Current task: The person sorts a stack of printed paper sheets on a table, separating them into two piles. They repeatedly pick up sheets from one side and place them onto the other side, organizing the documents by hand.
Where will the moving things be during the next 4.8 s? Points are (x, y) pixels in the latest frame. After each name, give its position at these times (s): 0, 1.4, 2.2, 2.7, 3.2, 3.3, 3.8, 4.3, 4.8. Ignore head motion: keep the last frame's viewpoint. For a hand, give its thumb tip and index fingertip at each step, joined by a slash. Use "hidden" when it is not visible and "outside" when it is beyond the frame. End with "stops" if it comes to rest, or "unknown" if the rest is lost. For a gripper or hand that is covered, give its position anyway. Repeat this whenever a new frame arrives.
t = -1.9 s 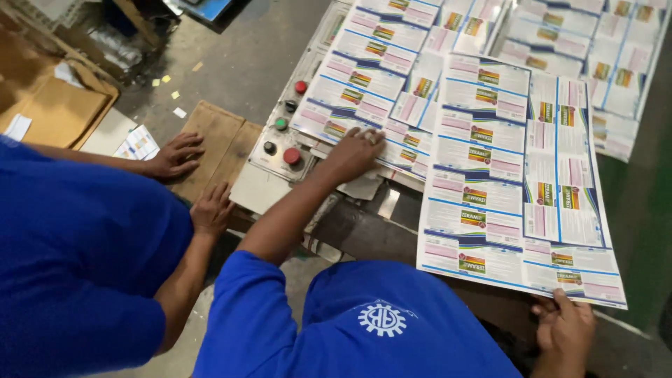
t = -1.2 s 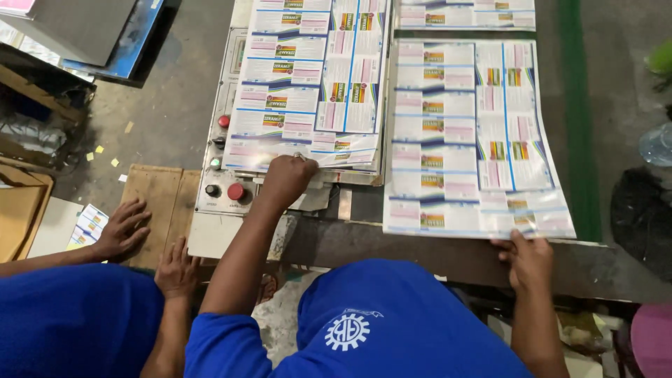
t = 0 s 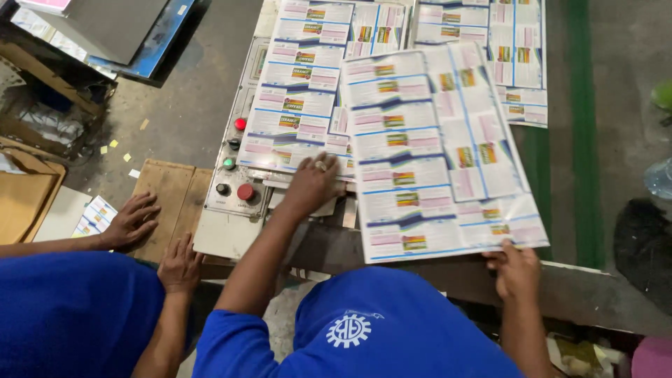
printed label sheet: (437, 152) (485, 38) (485, 38) (485, 38) hidden hidden hidden hidden hidden
printed label sheet: (313, 84) (363, 117) (489, 167) (484, 149) (492, 97) (492, 97) (492, 97) (492, 97) hidden
printed label sheet: hidden (269, 89) (327, 85) (326, 93) (355, 114) (372, 131) (437, 150) (495, 169) (491, 134)
printed label sheet: hidden hidden hidden hidden (279, 94) (279, 94) (279, 94) (348, 89) (342, 95)
left hand: (340, 190)/(338, 165) (380, 214)/(389, 198) (322, 174)/(329, 165) (319, 179)/(319, 176) (366, 209)/(376, 197) (394, 228)/(403, 213) (345, 198)/(345, 174) (331, 168)/(328, 166) (325, 170)/(326, 166)
right hand: (503, 241)/(503, 237) (440, 227)/(438, 211) (547, 270)/(545, 263) (528, 243)/(525, 236) (468, 236)/(466, 224) (442, 237)/(436, 227) (508, 241)/(505, 235) (545, 278)/(543, 270) (534, 230)/(531, 224)

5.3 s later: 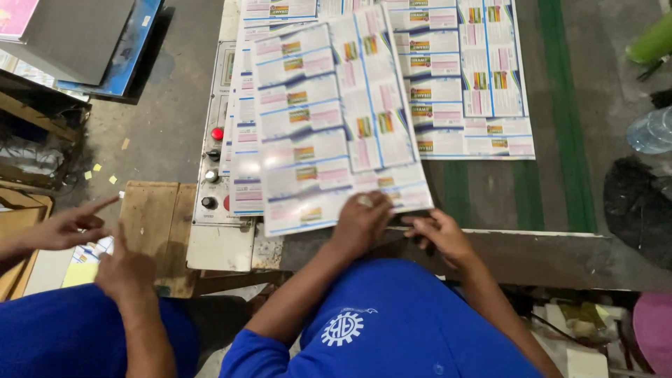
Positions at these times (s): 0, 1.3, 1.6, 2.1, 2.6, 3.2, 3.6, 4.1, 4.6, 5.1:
printed label sheet: (336, 119) (458, 143) (450, 110) (388, 13) (388, 13) (388, 13) (388, 13) hidden hidden hidden
printed label sheet: (248, 116) (305, 99) (299, 98) (359, 128) (453, 143) (461, 143) (454, 102) (441, 73) stops
printed label sheet: hidden hidden hidden (162, 114) (162, 114) (225, 90) (233, 92) (267, 163) (406, 122) (430, 136)
printed label sheet: hidden hidden hidden hidden hidden hidden hidden (219, 89) (219, 89) (253, 79)
left hand: (391, 215)/(390, 201) (305, 171)/(303, 169) (312, 180)/(310, 176) (405, 216)/(402, 208) (318, 175)/(311, 148) (293, 159)/(293, 164) (296, 167)/(298, 165) (396, 212)/(397, 198) (322, 172)/(304, 139) (279, 153)/(278, 154)
right hand: (423, 218)/(418, 207) (533, 232)/(534, 224) (525, 197)/(522, 190) (435, 203)/(428, 196) (525, 224)/(527, 209) (517, 239)/(518, 232) (509, 189)/(505, 184) (431, 200)/(426, 191) (509, 180)/(506, 172) (525, 228)/(526, 220)

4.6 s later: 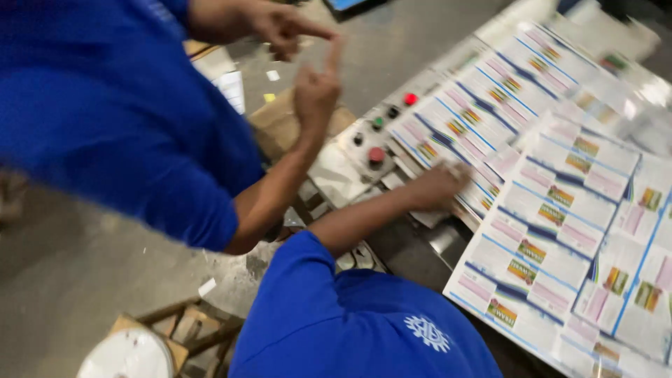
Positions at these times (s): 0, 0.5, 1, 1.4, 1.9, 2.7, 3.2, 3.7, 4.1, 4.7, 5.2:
printed label sheet: (583, 247) (651, 294) outside outside outside outside hidden hidden hidden hidden hidden
printed label sheet: (499, 110) (543, 116) (573, 143) (638, 173) (632, 242) outside outside outside outside outside hidden
printed label sheet: hidden hidden hidden (605, 119) (605, 119) (601, 143) (591, 136) outside outside outside outside
printed label sheet: hidden hidden hidden hidden hidden hidden hidden (618, 124) (618, 124) (619, 144) outside
left hand: (452, 210)/(467, 175) (445, 170)/(443, 170) (445, 192)/(449, 191) (462, 237)/(483, 231) (456, 240)/(468, 232) (441, 195)/(452, 185) (444, 171)/(445, 173) (482, 290)/(507, 285) (455, 222)/(469, 206) (443, 192)/(443, 193) (463, 219)/(481, 216)
right hand: (592, 370)/(595, 360) outside (598, 368)/(594, 361) (527, 341)/(529, 329) (549, 348)/(553, 341) outside outside/(580, 377) (507, 302)/(505, 290) (567, 375)/(573, 370) outside (550, 358)/(554, 349)

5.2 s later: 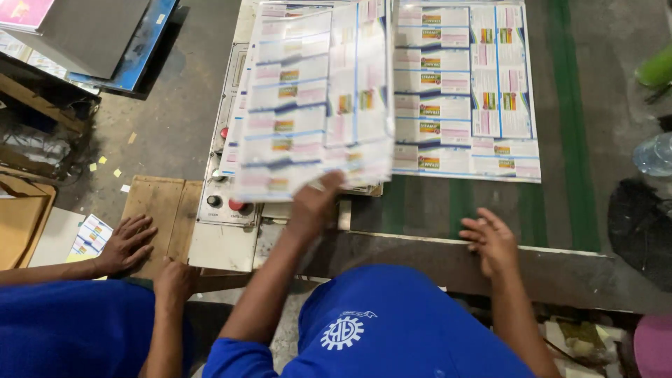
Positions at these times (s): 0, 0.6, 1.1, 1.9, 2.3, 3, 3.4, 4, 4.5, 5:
printed label sheet: (317, 103) (413, 149) (478, 163) (486, 89) (486, 89) (486, 89) hidden hidden hidden hidden
printed label sheet: hidden (291, 92) (304, 95) (331, 112) (372, 139) (483, 160) (476, 141) (477, 76) stops
printed label sheet: hidden hidden hidden (242, 116) (242, 116) (308, 94) (311, 97) (332, 115) (404, 138) (483, 164)
printed label sheet: hidden hidden hidden hidden hidden hidden hidden (241, 111) (241, 111) (304, 88)
left hand: (334, 190)/(341, 177) (338, 196)/(338, 174) (307, 175)/(309, 172) (346, 199)/(355, 186) (377, 218)/(380, 203) (308, 170)/(309, 169) (313, 178)/(314, 175) (354, 204)/(364, 190) (348, 199)/(344, 176) (304, 166)/(305, 165)
right hand: (482, 221)/(481, 210) (495, 220)/(494, 213) (543, 257)/(542, 251) (467, 226)/(468, 213) (441, 217)/(435, 211) (549, 261)/(546, 253) (529, 239)/(528, 229) (457, 220)/(454, 208) (481, 218)/(480, 210) (549, 262)/(548, 255)

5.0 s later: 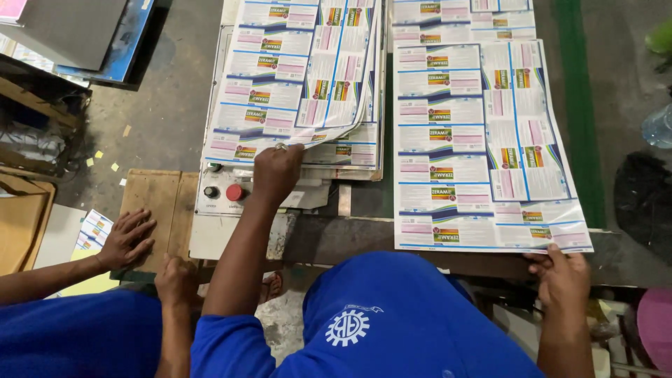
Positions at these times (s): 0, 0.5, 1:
printed label sheet: (483, 147) (475, 111) (473, 70)
printed label sheet: (294, 73) (295, 79) (323, 107)
left hand: (299, 155)/(300, 154) (304, 165)/(306, 162) (368, 208)/(375, 189)
right hand: (550, 245)/(549, 237) (528, 200)/(527, 192) (448, 212)/(445, 199)

